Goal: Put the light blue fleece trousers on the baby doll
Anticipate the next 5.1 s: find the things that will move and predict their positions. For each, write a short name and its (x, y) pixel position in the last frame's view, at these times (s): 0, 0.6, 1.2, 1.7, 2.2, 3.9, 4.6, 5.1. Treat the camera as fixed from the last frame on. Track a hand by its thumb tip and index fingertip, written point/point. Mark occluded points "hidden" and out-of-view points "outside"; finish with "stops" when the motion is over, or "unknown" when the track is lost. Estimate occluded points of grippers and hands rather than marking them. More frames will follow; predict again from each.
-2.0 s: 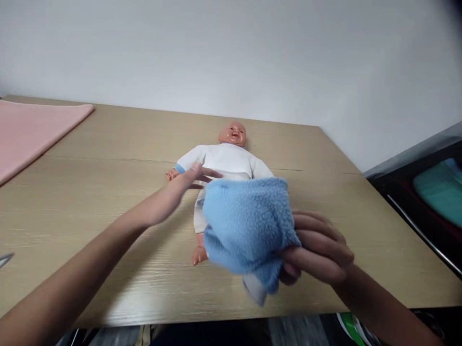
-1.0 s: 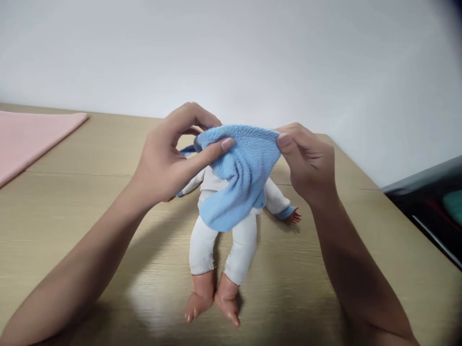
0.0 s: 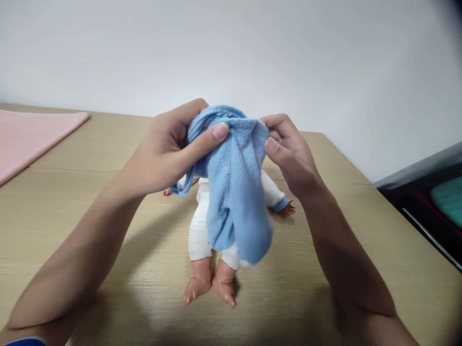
light blue fleece trousers: (235, 178) (248, 180) (251, 212) (231, 201) (214, 194) (253, 217) (247, 186) (230, 177)
right hand: (255, 145)/(255, 137) (264, 137)/(273, 137) (228, 176)/(238, 169) (255, 195)/(256, 133) (245, 170)/(241, 160) (259, 215)/(221, 179) (262, 185)/(226, 170) (236, 195)/(222, 176)

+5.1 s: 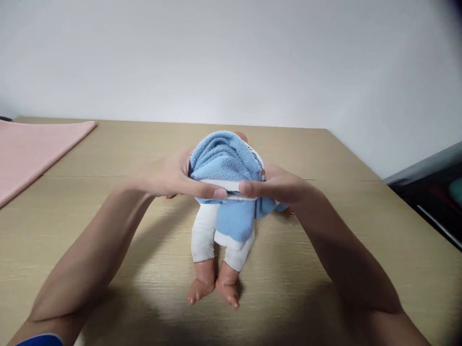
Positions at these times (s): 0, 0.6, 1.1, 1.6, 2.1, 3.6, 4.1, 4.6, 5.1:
light blue fleece trousers: (227, 181) (232, 249) (219, 314) (213, 291) (213, 278) (234, 262) (246, 276) (249, 270) (242, 266)
left hand: (221, 194)/(217, 171) (207, 210)/(213, 194) (200, 285)/(191, 275) (189, 289)/(193, 265) (190, 276)/(194, 249) (181, 249)/(178, 246) (218, 253)/(222, 222) (252, 280)/(251, 260) (244, 251)/(240, 244)
right hand: (231, 198)/(220, 180) (222, 223)/(224, 219) (219, 285)/(212, 271) (218, 287)/(214, 253) (218, 275)/(212, 261) (251, 224)/(246, 225) (263, 241)/(266, 255) (268, 258)/(277, 262) (272, 288)/(256, 276)

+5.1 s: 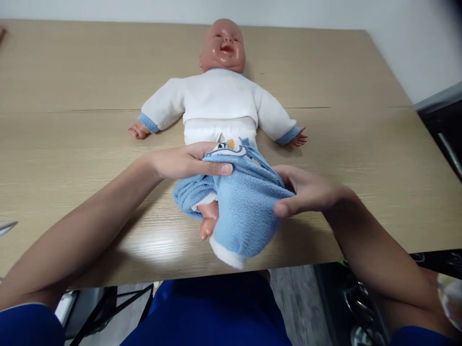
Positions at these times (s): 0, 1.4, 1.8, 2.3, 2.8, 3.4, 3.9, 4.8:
light blue fleece trousers: (237, 197) (243, 187) (248, 212) (248, 217) (248, 198) (240, 175) (241, 186) (224, 157)
left hand: (239, 181)/(234, 177) (237, 200)/(226, 197) (241, 203)/(249, 183) (238, 212)/(262, 184) (246, 210)/(278, 166) (251, 196)/(250, 180) (240, 191)/(239, 162) (179, 134)/(175, 143)
right hand: (272, 215)/(252, 206) (241, 206)/(243, 187) (254, 220)/(257, 202) (260, 229)/(259, 206) (258, 218)/(272, 194) (264, 183)/(263, 166) (265, 170)/(259, 169) (241, 117)/(241, 128)

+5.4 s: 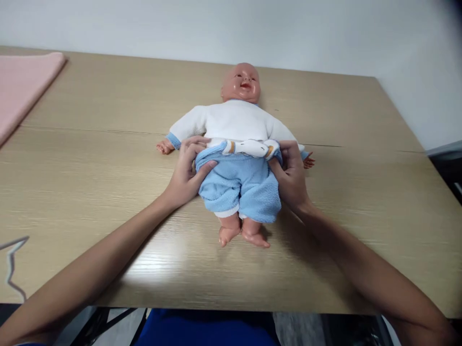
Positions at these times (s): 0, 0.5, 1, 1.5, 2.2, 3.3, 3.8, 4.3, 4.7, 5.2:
light blue fleece trousers: (240, 180) (239, 171) (239, 165) (241, 165) (238, 173) (244, 167) (242, 178) (240, 182) (238, 186) (232, 183)
baby doll in white outfit: (238, 136) (240, 132) (240, 127) (241, 128) (238, 137) (237, 132) (238, 137) (236, 144) (235, 149) (235, 149)
left hand: (216, 162)/(209, 158) (211, 150)/(211, 143) (207, 163)/(209, 155) (213, 148)/(215, 152) (204, 144)/(203, 146) (215, 165)/(213, 151) (216, 151)/(206, 155) unknown
right hand: (266, 154)/(270, 151) (269, 156)/(264, 150) (277, 154)/(271, 148) (274, 143)/(258, 153) (278, 137)/(270, 139) unknown

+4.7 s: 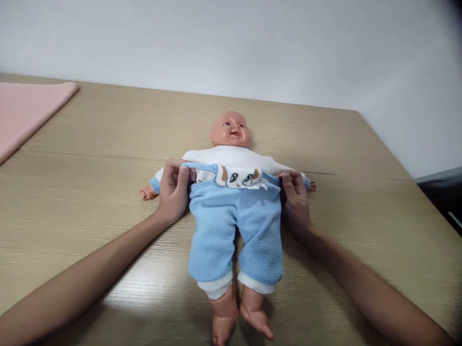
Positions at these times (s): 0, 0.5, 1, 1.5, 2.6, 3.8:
light blue fleece trousers: (236, 219) (229, 219) (211, 214) (224, 218) (226, 213) (236, 223)
baby doll in white outfit: (233, 178) (233, 178) (238, 177) (235, 183) (236, 186) (235, 190)
left hand: (189, 166)/(189, 173) (181, 173)/(186, 175) (180, 179)/(184, 177) (185, 188)/(194, 185) (181, 154)/(181, 163) (204, 151)/(200, 154)
right hand: (283, 175)/(280, 180) (194, 144)/(195, 146) (181, 170)/(184, 170) (200, 163)/(189, 159) (198, 167)/(193, 170) (201, 149)/(201, 150)

